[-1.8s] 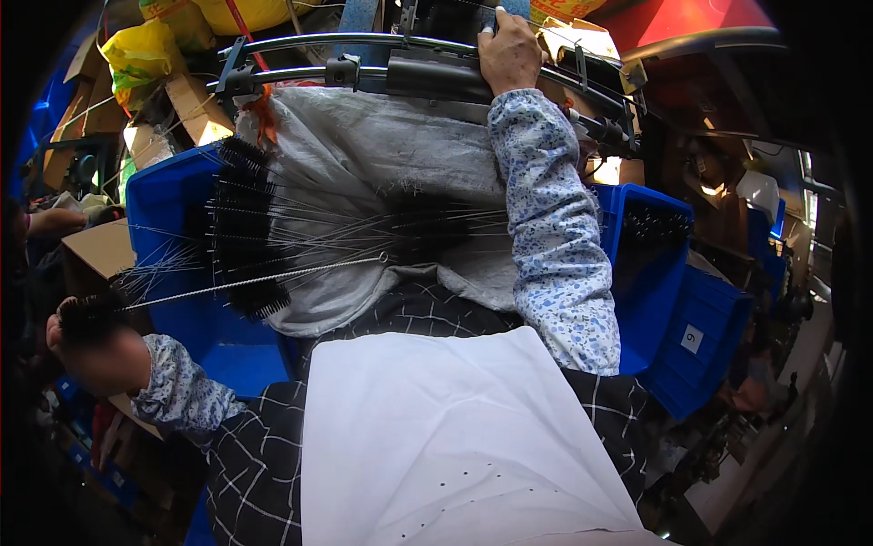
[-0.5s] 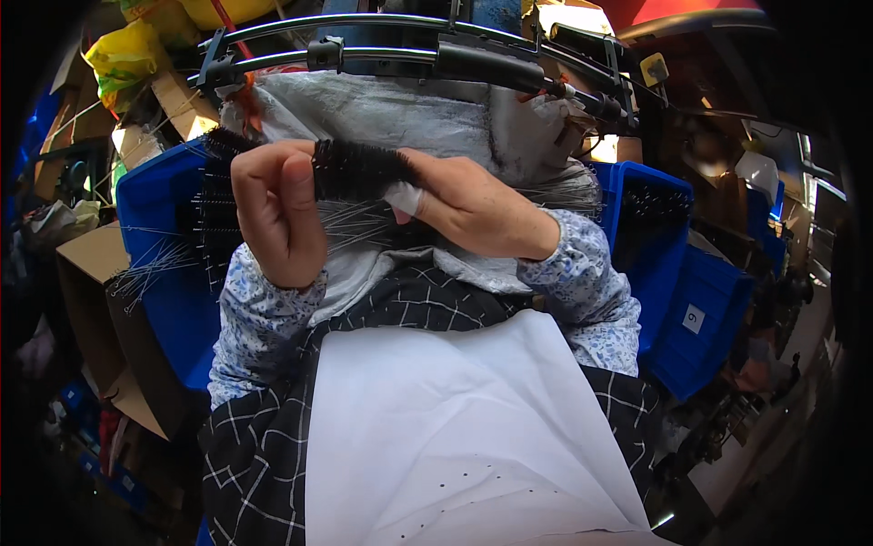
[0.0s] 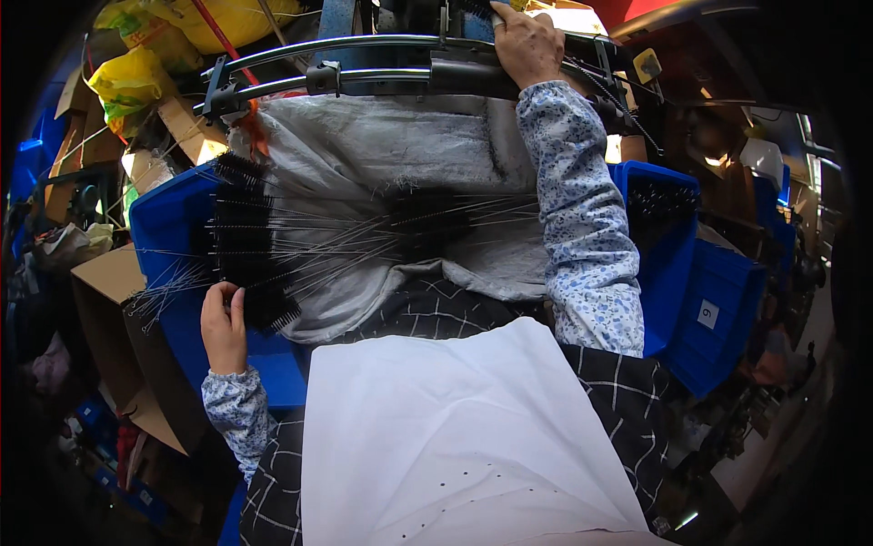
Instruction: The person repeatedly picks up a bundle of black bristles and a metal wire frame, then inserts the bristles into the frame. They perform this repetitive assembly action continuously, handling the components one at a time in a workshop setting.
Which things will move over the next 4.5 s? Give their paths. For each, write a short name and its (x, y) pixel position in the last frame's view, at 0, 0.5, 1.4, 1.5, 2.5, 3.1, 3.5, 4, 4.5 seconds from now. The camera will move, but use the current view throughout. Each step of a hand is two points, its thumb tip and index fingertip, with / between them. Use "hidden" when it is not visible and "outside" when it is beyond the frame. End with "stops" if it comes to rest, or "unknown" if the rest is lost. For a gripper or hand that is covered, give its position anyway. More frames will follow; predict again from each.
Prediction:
black sliding machine carriage: (480, 75) (480, 75) (442, 71) (439, 71) (486, 77) stops
black wire-handled bottle brush: (476, 7) (471, 6) (445, 0) (442, 0) (504, 4) hidden hidden hidden hidden
black wire-handled bottle brush: (254, 277) (231, 276) (113, 342) (113, 341) (172, 219) (389, 109) (473, 6) stops
black wire-handled bottle brush: hidden hidden hidden hidden hidden hidden (246, 248) (145, 290) (145, 286)
left hand: (239, 291)/(233, 290) (188, 282)/(194, 285) (95, 334)/(85, 339) (94, 333)/(83, 338) (122, 234)/(122, 215) (234, 209)/(246, 199) (207, 237)/(212, 245) (100, 300)/(107, 284) (98, 305)/(102, 287)
right hand: (498, 18)/(498, 9) (499, 12)/outside (480, 19)/outside (478, 18)/outside (556, 19)/(560, 14) (429, 112)/(424, 100) (499, 18)/(501, 6) (499, 13)/(492, 3) (517, 25)/(529, 8)

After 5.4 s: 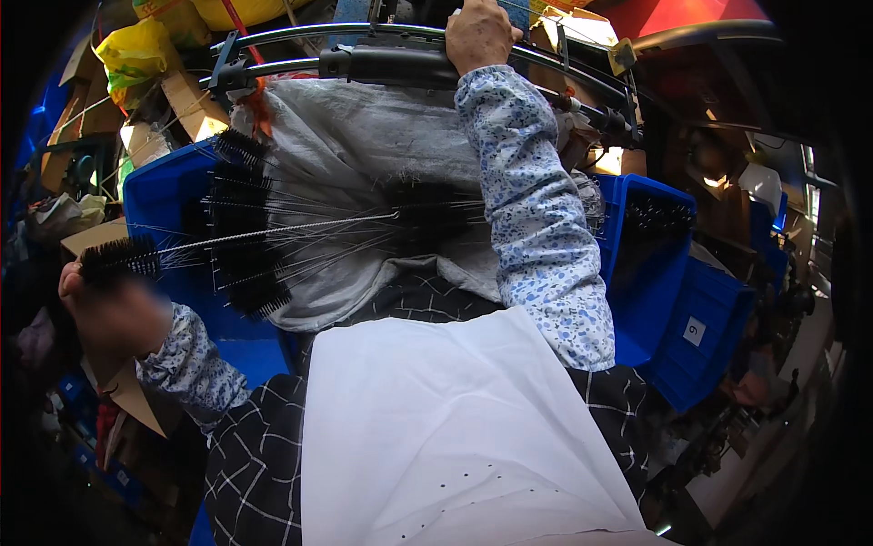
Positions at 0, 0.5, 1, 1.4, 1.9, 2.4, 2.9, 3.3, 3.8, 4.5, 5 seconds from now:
black sliding machine carriage: (406, 66) (504, 74) (499, 77) (499, 77) (499, 77) (498, 78) (462, 69) (410, 66) (495, 76) stops
black wire-handled bottle brush: (505, 8) (508, 9) (430, 179) hidden hidden hidden hidden hidden hidden hidden hidden
black wire-handled bottle brush: (120, 259) (125, 229) (322, 151) (502, 20) (491, 8) (502, 10) (503, 7) (504, 4) (505, 1) hidden hidden
black wire-handled bottle brush: hidden hidden hidden (237, 243) (211, 244) (91, 283) (100, 293) (104, 275) (121, 254) (365, 145) (437, 31)
left hand: (79, 278)/(74, 269) (81, 247)/(81, 232) (253, 137)/(271, 131) (198, 225)/(194, 222) (172, 242)/(179, 245) (70, 278)/(60, 288) (82, 290)/(69, 301) (87, 276)/(71, 285) (98, 256)/(82, 255) (296, 132)/(309, 129) (200, 177)/(202, 162)
right hand: (464, 10)/outside (546, 22)/(552, 19) (527, 142)/(514, 119) (518, 29)/(521, 20) (520, 15)/(511, 0) (539, 31)/(555, 11) (508, 22)/(523, 3) (463, 10)/outside (530, 28)/(543, 13) (435, 158)/(417, 133) (459, 64)/(458, 43)

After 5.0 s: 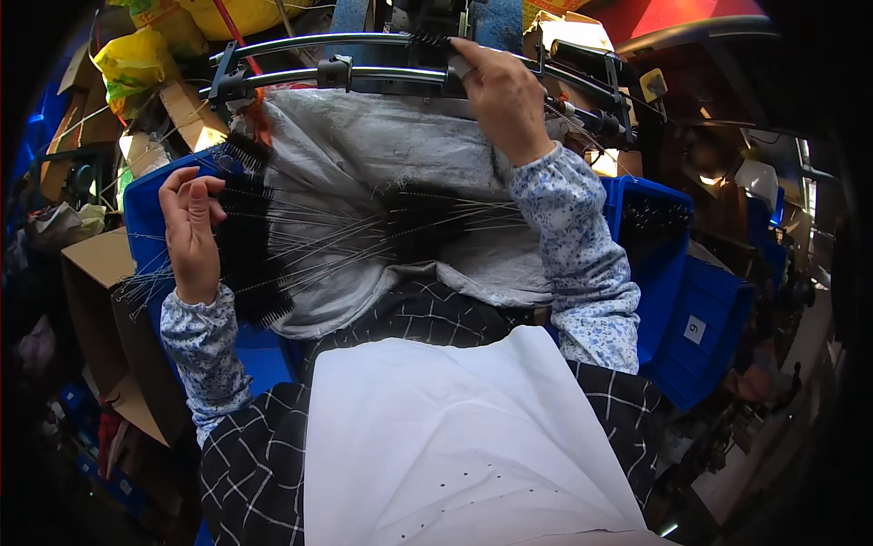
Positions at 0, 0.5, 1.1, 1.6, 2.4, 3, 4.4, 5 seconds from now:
black sliding machine carriage: (467, 81) (467, 81) (467, 81) (478, 81) (407, 76) (491, 83) (491, 83) (474, 81)
black wire-handled bottle brush: (431, 40) (487, 12) outside (481, 3) outside (503, 7) hidden hidden
black wire-handled bottle brush: hidden (238, 214) (83, 296) (111, 276) (116, 271) (173, 181) (479, 6) (480, 6)
black wire-handled bottle brush: hidden hidden hidden hidden hidden hidden (203, 202) (96, 234)
left hand: (202, 187)/(204, 172) (202, 206)/(202, 213) (48, 312)/(46, 296) (79, 274)/(63, 277) (90, 269)/(68, 272) (114, 200)/(122, 177) (166, 196)/(173, 198) (57, 258)/(62, 230)
right hand: (454, 72)/(452, 51) (503, 24)/(503, 12) (514, 19)/outside (518, 37)/(532, 19) (456, 19)/(471, 0) (557, 25)/(565, 18) (513, 20)/(499, 4) (511, 34)/(524, 14)

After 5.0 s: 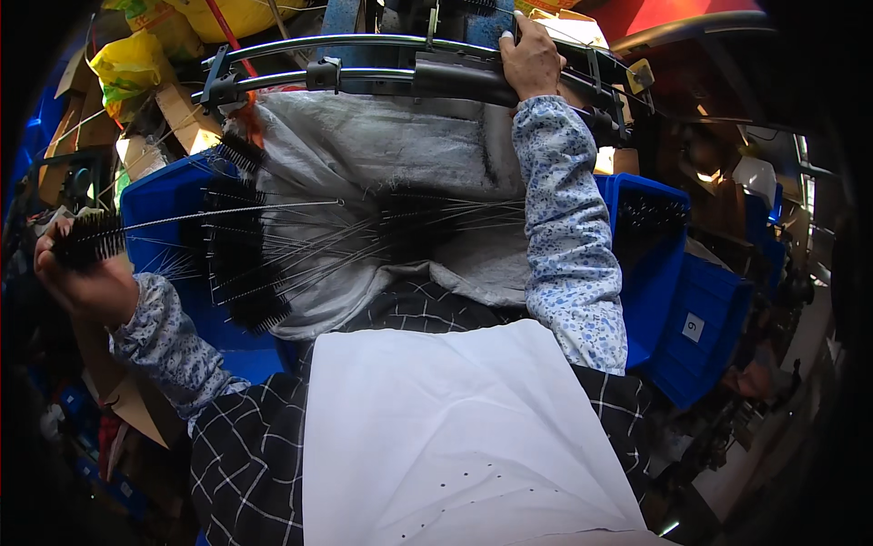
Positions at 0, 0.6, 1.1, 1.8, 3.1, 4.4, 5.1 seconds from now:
black sliding machine carriage: (467, 79) (412, 74) (473, 78) (481, 83) (478, 83) (459, 79) (484, 83)
black wire-handled bottle brush: (472, 4) (477, 5) (482, 5) (438, 164) hidden hidden hidden
black wire-handled bottle brush: (90, 239) (76, 288) (93, 262) (331, 126) (483, 5) (462, 1) (438, 158)
black wire-handled bottle brush: hidden hidden hidden hidden (87, 219) (92, 227) (310, 115)
left hand: (52, 263)/(57, 235) (44, 309)/(44, 284) (74, 256)/(64, 254) (254, 120)/(277, 107) (50, 235)/(52, 219) (77, 230)/(63, 219) (234, 100)/(257, 89)
right hand: (503, 32)/(516, 12) (460, 18)/outside (511, 32)/(521, 13) (486, 145)/(469, 123) (509, 27)/(525, 5) (497, 28)/(511, 9) (508, 129)/(491, 109)

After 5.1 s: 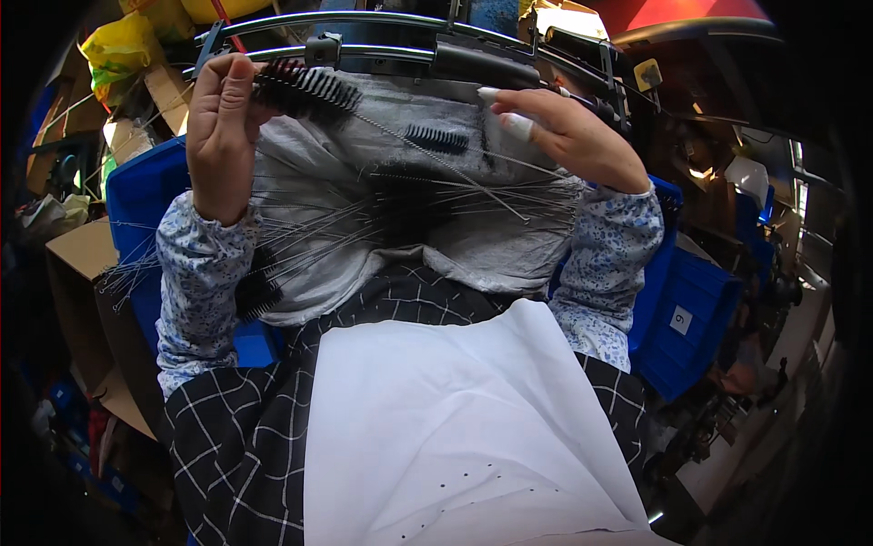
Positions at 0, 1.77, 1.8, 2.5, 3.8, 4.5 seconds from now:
black sliding machine carriage: (487, 66) (452, 61) (449, 60) (431, 59) (485, 67) (485, 67)
black wire-handled bottle brush: (308, 90) outside outside outside hidden hidden
black wire-handled bottle brush: hidden (33, 254) (34, 255) (75, 202) outside outside
black wire-handled bottle brush: hidden (277, 104) (277, 104) (277, 104) (271, 111) (223, 117)
right hand: (509, 112)/(492, 92) (496, 13)/outside (493, 12)/outside (482, 7)/outside (504, 11)/outside (500, 8)/outside

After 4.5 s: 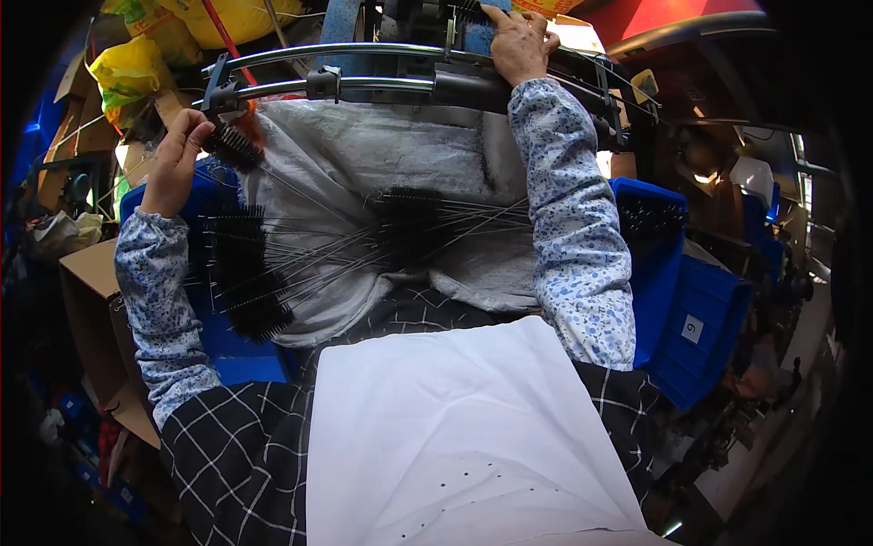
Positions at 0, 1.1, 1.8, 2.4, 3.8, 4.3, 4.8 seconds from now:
black sliding machine carriage: (482, 90) (424, 82) (488, 89) (482, 92) (474, 90) (423, 83) (452, 84)
black wire-handled bottle brush: (469, 12) (419, 0) (483, 11) (405, 203) hidden hidden hidden
black wire-handled bottle brush: (233, 146) (78, 248) (104, 192) (330, 116) (479, 12) (426, 5) (457, 10)
black wire-handled bottle brush: hidden hidden hidden hidden (61, 252) (71, 265) (84, 230)
left hand: (205, 124)/(205, 126) (41, 263)/(43, 243) (59, 210)/(66, 190) (266, 103)/(280, 94) (43, 253)/(34, 246) (43, 277)/(41, 258) (55, 244)/(54, 222)
right hand: (495, 30)/(493, 10) (467, 31)/(481, 13) (527, 36)/(533, 25) (475, 143)/(459, 118) (510, 45)/(525, 24) (468, 29)/(481, 8) (491, 36)/(504, 16)

